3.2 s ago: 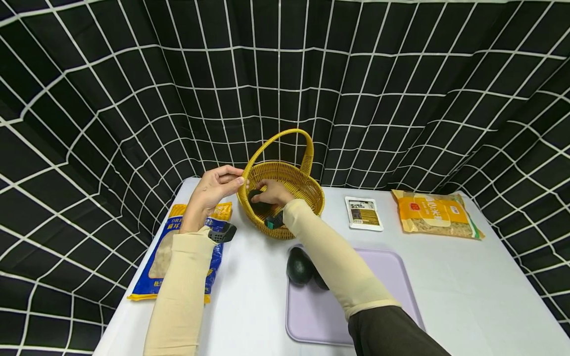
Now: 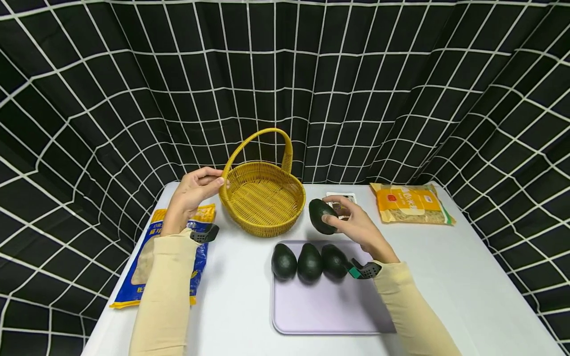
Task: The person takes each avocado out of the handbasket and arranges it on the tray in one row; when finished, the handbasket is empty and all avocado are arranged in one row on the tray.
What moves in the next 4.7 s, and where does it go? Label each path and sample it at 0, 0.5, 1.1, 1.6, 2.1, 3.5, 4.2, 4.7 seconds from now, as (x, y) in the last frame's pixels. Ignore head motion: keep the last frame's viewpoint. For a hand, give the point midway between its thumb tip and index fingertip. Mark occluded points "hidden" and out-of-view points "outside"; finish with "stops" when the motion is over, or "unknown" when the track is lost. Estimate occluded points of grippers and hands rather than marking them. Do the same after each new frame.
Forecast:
dark green avocado: (323, 217) (339, 229) (356, 246) (363, 258) (361, 261) stops
right hand: (329, 209) (344, 221) (362, 237) (369, 249) (366, 253) (365, 255) (367, 257) (370, 256)

